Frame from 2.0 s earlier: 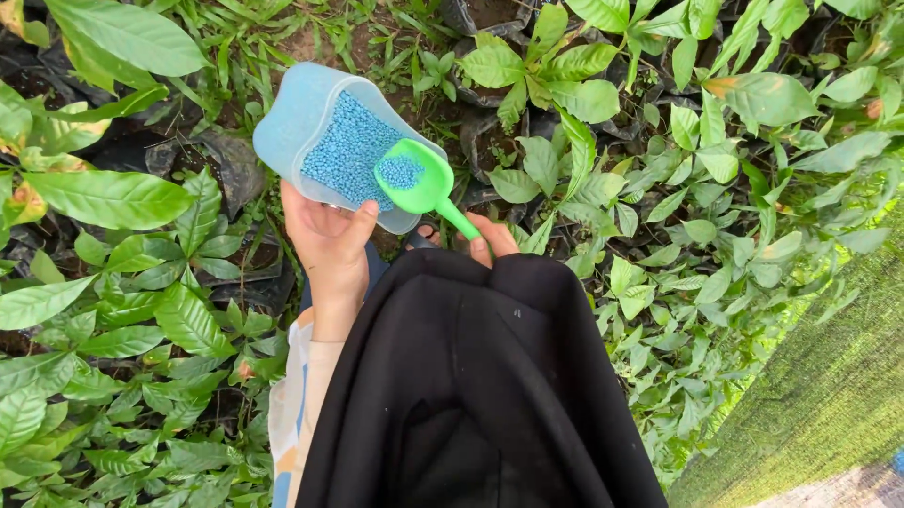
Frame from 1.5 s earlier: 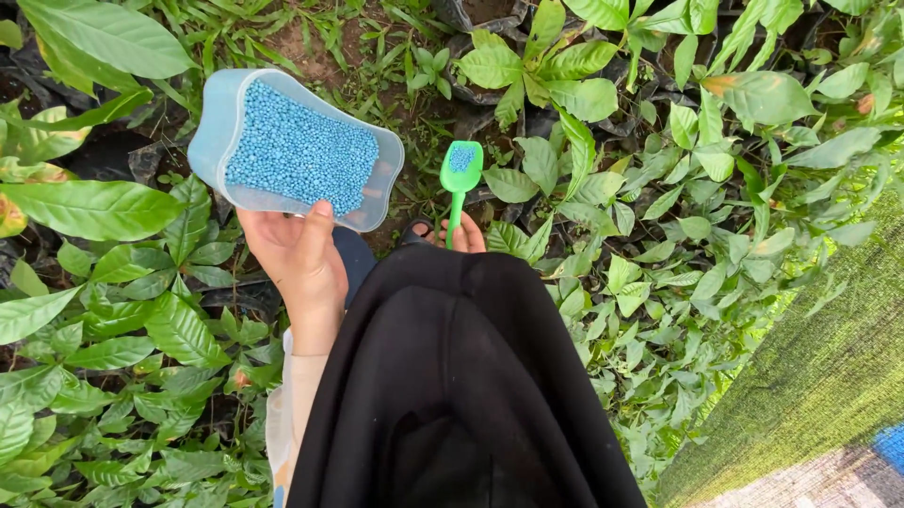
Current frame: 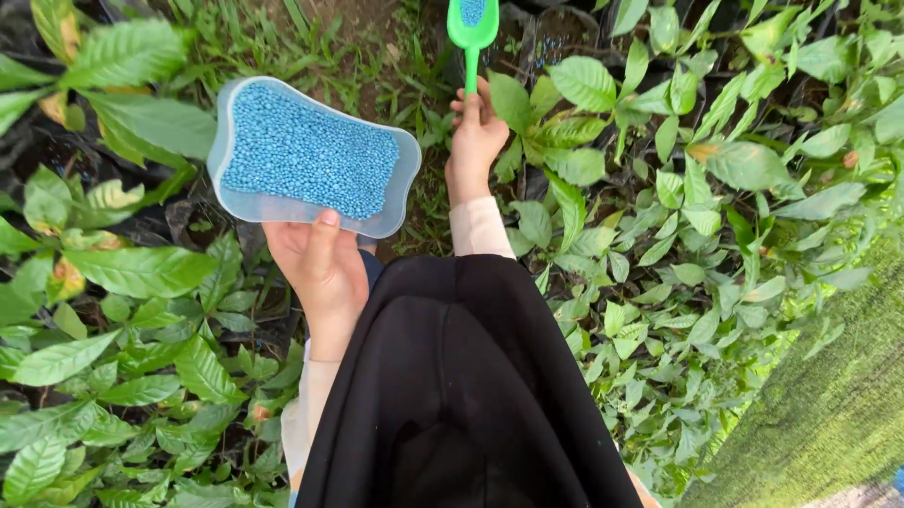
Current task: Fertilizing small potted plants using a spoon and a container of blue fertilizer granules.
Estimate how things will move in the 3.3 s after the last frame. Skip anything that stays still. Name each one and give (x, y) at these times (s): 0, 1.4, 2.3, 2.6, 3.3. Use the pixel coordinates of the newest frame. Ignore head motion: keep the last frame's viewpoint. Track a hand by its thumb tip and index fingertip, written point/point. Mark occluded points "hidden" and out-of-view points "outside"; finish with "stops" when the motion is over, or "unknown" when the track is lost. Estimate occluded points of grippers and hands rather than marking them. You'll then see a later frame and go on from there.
translucent container of blue fertilizer granules: (312, 157) (346, 79) (329, 67) (307, 67) (434, 111)
green plastic scoop: (472, 38) (528, 27) (499, 23) outside (538, 150)
left hand: (331, 212)/(285, 171) (363, 137)/(311, 93) (350, 128)/(295, 87) (329, 127)/(273, 87) (458, 180)/(392, 113)
right hand: (473, 93)/(473, 80) (527, 78)/(530, 65) (509, 79)/(511, 60) outside (605, 227)/(615, 190)

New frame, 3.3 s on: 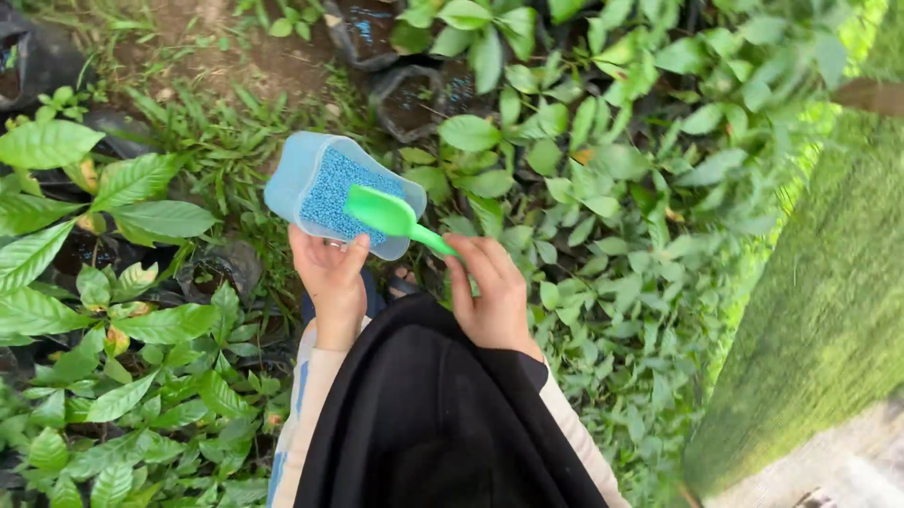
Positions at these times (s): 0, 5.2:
green plastic scoop: (398, 222) (587, 110)
right hand: (451, 258)/(449, 237) (589, 123)/(593, 116)

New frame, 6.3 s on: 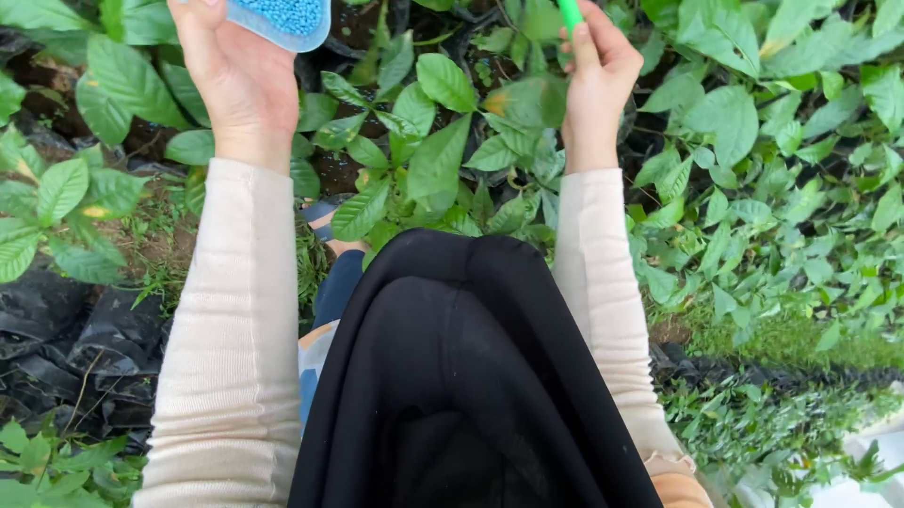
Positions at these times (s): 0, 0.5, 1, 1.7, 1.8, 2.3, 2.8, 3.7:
translucent container of blue fertilizer granules: (275, 17) outside (365, 0) (345, 17) (342, 19) (335, 20) (357, 10) (535, 111)
green plastic scoop: (569, 11) (604, 13) (583, 17) (583, 15) (583, 14) (608, 2) outside (591, 148)
left hand: (212, 4)/outside (299, 4)/outside (340, 6)/outside (305, 11)/outside (304, 17)/outside (292, 16)/outside (335, 30)/outside (559, 182)/(488, 107)
right hand: (578, 26)/(580, 2) (613, 25)/(615, 5) (591, 22)/(592, 8) (592, 6)/(589, 8) (590, 10)/(592, 7) unknown

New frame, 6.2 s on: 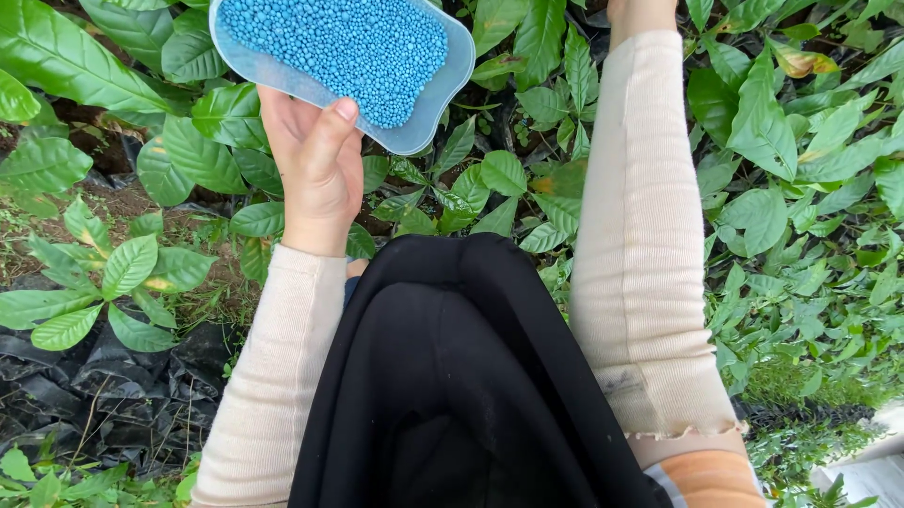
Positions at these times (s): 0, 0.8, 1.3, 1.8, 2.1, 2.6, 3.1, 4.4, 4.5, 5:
translucent container of blue fertilizer granules: (339, 56) (316, 82) (374, 332) outside outside outside outside hidden hidden hidden
green plastic scoop: hidden hidden (775, 223) outside outside outside outside hidden hidden hidden
left hand: (349, 107)/(295, 36) (325, 139)/(270, 62) (380, 408)/(318, 307) outside outside outside outside unknown
right hand: (668, 3)/outside outside (777, 284)/(755, 257) outside outside outside unknown

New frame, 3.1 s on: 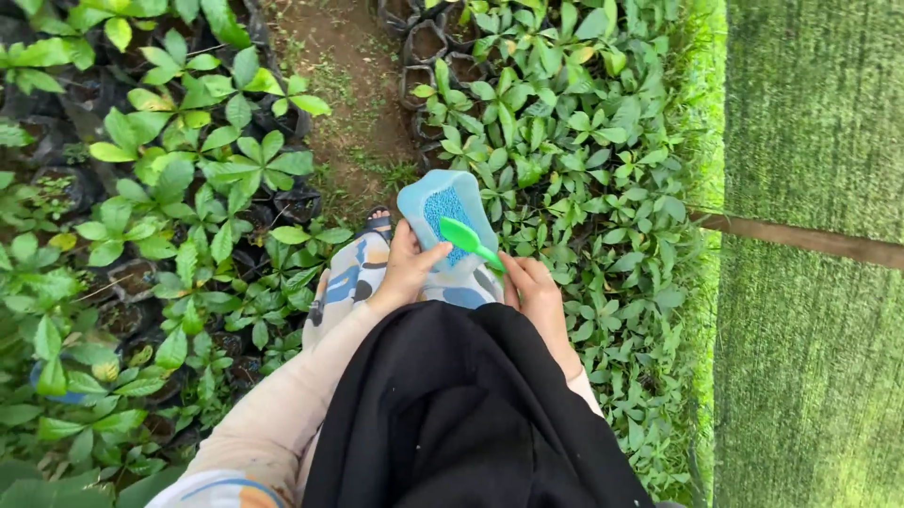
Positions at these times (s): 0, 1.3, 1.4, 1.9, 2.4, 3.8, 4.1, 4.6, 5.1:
translucent container of blue fertilizer granules: (446, 219) outside outside outside outside (441, 67) (452, 54) (467, 54) (472, 48)
green plastic scoop: (470, 241) outside outside outside outside (442, 73) (450, 73) (481, 100) (493, 111)
left hand: (447, 248)/(432, 217) outside outside outside outside (433, 66)/(443, 58) (445, 53)/(450, 46) (463, 54)/(463, 44) (467, 45)/(466, 40)
right hand: (505, 278)/(500, 253) outside outside outside outside (430, 86)/(436, 87) (439, 87)/(443, 87) (468, 112)/(471, 111) (482, 119)/(481, 120)

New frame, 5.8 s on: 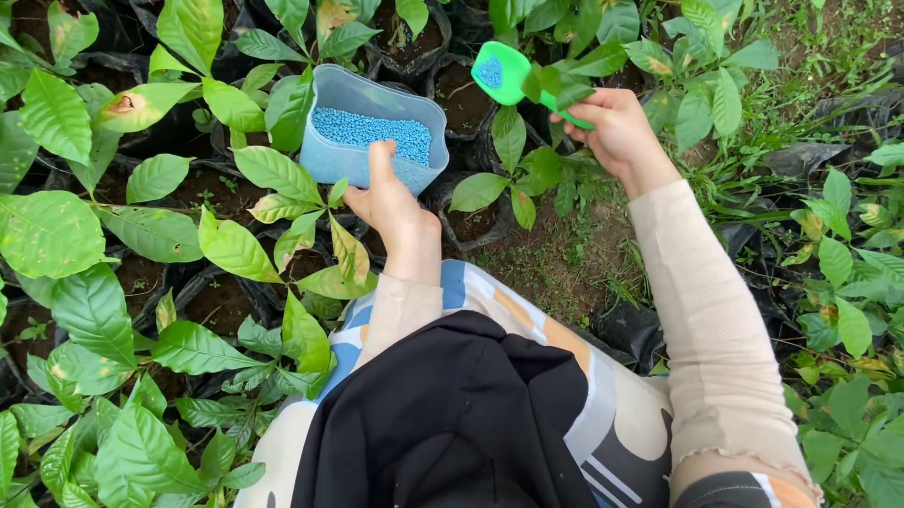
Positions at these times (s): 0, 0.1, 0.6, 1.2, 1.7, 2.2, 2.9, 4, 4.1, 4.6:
translucent container of blue fertilizer granules: (374, 131) (373, 129) (376, 130) (364, 126) (368, 125) (386, 126) (385, 124) (369, 113) (370, 113) (381, 117)
green plastic scoop: (520, 82) (526, 91) (543, 97) (535, 91) (579, 81) (578, 78) (580, 81) hidden hidden hidden
left hand: (383, 145)/(357, 145) (383, 143)/(360, 146) (384, 144)/(363, 147) (375, 140)/(354, 145) (374, 145)/(351, 125) (393, 144)/(367, 129) (389, 144)/(361, 130) (377, 140)/(345, 126) (378, 140)/(344, 124) (384, 145)/(352, 129)
right hand: (569, 106)/(560, 102) (575, 112)/(565, 110) (584, 115)/(572, 104) (575, 109)/(566, 99) (610, 110)/(602, 100) (603, 105)/(601, 97) (603, 106)/(601, 99) (521, 21)/(519, 21) (520, 22)/(518, 21) (551, 39)/(545, 32)

